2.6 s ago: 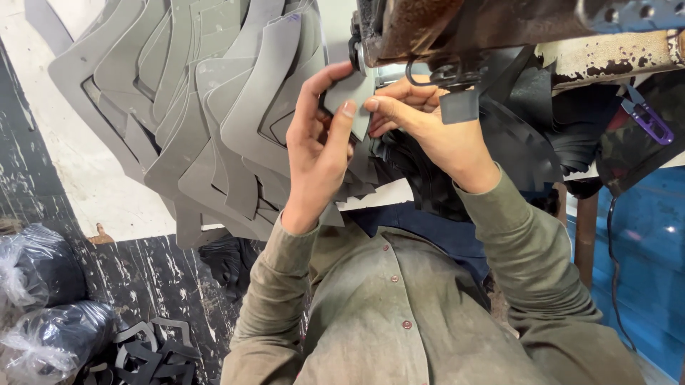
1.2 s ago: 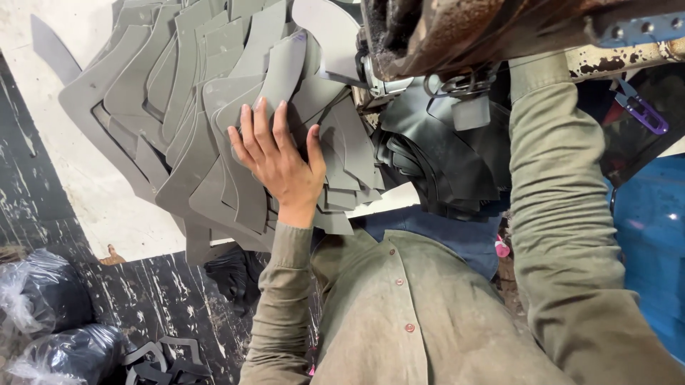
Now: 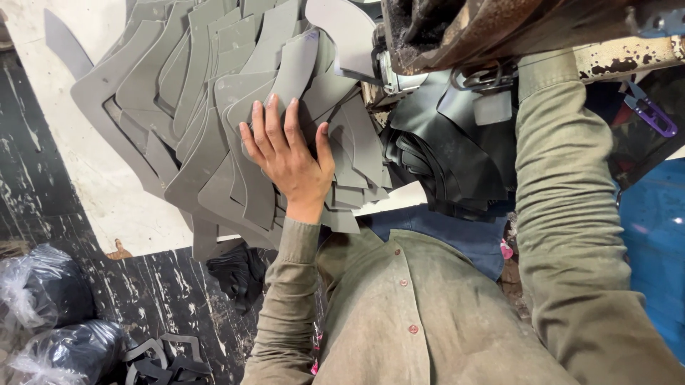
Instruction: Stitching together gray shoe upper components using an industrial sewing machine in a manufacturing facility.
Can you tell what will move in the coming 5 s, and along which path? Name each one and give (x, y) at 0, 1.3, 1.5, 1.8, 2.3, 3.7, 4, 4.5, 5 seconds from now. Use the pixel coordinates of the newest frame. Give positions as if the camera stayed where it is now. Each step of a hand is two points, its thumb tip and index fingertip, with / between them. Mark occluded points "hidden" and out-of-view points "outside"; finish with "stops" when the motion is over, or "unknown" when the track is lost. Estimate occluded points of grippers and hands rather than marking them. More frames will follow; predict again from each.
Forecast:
gray curved shoe upper piece: (285, 94) (285, 94) (285, 137) (255, 167) (189, 231) (372, 199) (379, 196) (393, 167) (395, 127)
black curved lining piece: hidden (482, 138) (480, 126) (486, 112) (459, 162) (383, 193) (354, 122) (357, 145) (359, 140)
left hand: (323, 121)/(293, 99) (294, 132)/(258, 111) (289, 154)/(256, 138) (265, 153)/(239, 144) (185, 189)/(175, 184) (375, 110)/(376, 90) (388, 115)/(377, 82) (388, 147)/(372, 114) (388, 134)/(368, 107)
right hand: (576, 92)/(571, 87) (434, 127)/(458, 118) (447, 122)/(487, 109) (519, 107)/(530, 110) (476, 167)/(472, 168) (373, 220)/(369, 216) (384, 207)/(384, 202) (403, 170)/(404, 167) (433, 122)/(440, 108)

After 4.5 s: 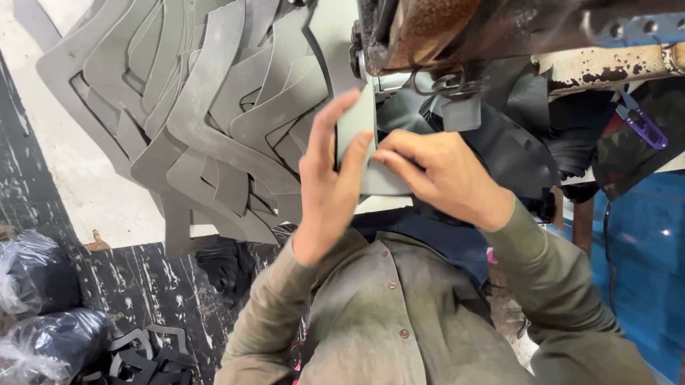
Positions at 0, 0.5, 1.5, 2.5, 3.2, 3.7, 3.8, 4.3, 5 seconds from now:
gray curved shoe upper piece: (362, 155) (364, 112) (356, 110) (316, 57) (318, 62) (318, 62) (318, 62) (318, 62) hidden
gray curved shoe upper piece: (184, 123) (184, 123) (184, 123) (184, 123) (171, 276) (350, 210) (353, 207) (348, 195) (356, 166)
black curved lining piece: hidden hidden hidden (448, 89) (394, 152) (334, 245) (334, 238) (362, 188) (326, 103)
left hand: (366, 137)/(348, 101) (367, 123)/(346, 94) (351, 115)/(348, 73) (318, 85)/(287, 54) (138, 265)/(139, 260) (315, 162)/(343, 145) (329, 151)/(352, 127) (353, 116)/(355, 93) (357, 94)/(345, 66)
right hand: (381, 161)/(383, 158) (411, 111)/(419, 96) (379, 126)/(374, 130) (478, 112)/(503, 108) (400, 171)/(402, 168) (369, 234)/(362, 224) (369, 232)/(366, 225) (352, 215)/(351, 211) (373, 175)/(373, 171)

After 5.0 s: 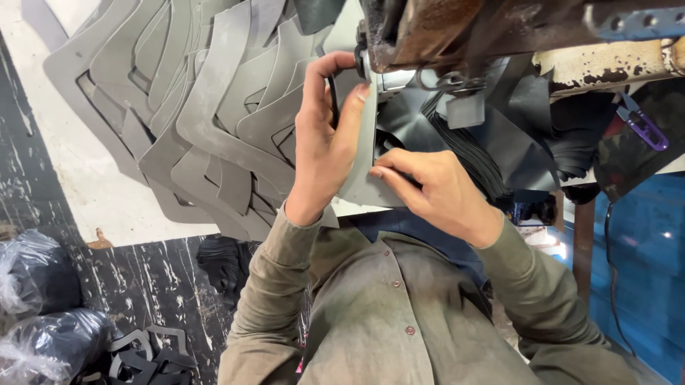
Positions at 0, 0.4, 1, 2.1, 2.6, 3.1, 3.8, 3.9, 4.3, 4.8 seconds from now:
gray curved shoe upper piece: (362, 166) (369, 158) (371, 117) (370, 121) (368, 114) (354, 97) (337, 34) (340, 34) (336, 43) (336, 43)
gray curved shoe upper piece: (193, 126) (193, 126) (193, 126) (193, 126) (193, 126) (193, 126) (193, 126) (193, 126) (216, 109) (204, 186)
black curved lining piece: (334, 102) (344, 110) (338, 135) hidden hidden hidden hidden hidden hidden hidden
black curved lining piece: hidden hidden hidden hidden hidden hidden hidden hidden (492, 114) (417, 146)
left hand: (365, 93)/(354, 65) (372, 106)/(359, 65) (372, 131)/(348, 95) (363, 108)/(351, 60) (360, 89)/(355, 48) (355, 116)/(348, 75) (346, 49)/(336, 30) (349, 45)/(339, 24) (230, 113)/(191, 88) (205, 187)/(211, 182)
right hand: (379, 174)/(379, 170) (386, 171)/(388, 164) (400, 110)/(419, 100) (390, 137)/(384, 140) (388, 138)/(380, 139) (383, 118)/(375, 120) (416, 90)/(413, 76) (415, 93)/(414, 70) (478, 104)/(503, 97) (434, 152)/(431, 150)

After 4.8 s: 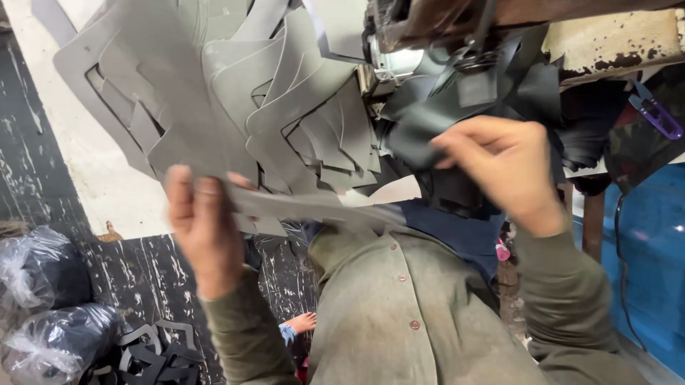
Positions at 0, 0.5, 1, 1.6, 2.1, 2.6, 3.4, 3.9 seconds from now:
gray curved shoe upper piece: (214, 176) (365, 211) (367, 191) (355, 184) (363, 176) (376, 144) (376, 133) (381, 96)
black curved lining piece: (428, 134) (342, 204) (384, 182) (342, 88) (346, 101) (349, 100) (351, 150) (352, 109)
left hand: (216, 177)/(221, 171) (338, 157)/(361, 136) (375, 130)/(377, 91) (370, 88)/(366, 62) (383, 91)/(369, 48) (385, 94)/(363, 42) (388, 149)/(361, 103) (384, 105)/(362, 65)
right hand: (445, 140)/(442, 138) (388, 227)/(381, 216) (369, 212)/(368, 210) (368, 196)/(366, 192) (380, 190)/(381, 184) (392, 155)/(397, 148) (404, 132)/(401, 125) (433, 89)/(441, 81)

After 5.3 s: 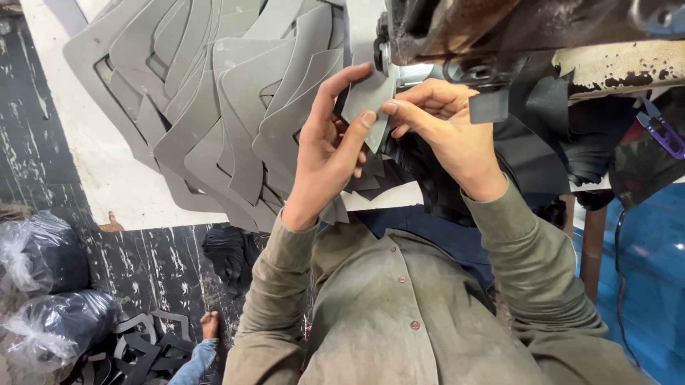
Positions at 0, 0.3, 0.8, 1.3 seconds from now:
gray curved shoe upper piece: (369, 91) (363, 64) (350, 22) (354, 28)
gray curved shoe upper piece: (270, 128) (270, 128) (270, 128) (261, 145)
left hand: (369, 117)/(359, 69) (374, 85)/(363, 50) (358, 51)/(332, 17) (253, 137)/(243, 124)
right hand: (394, 107)/(390, 106) (398, 101)/(391, 100) (477, 100)/(491, 96) (507, 120)/(510, 124)

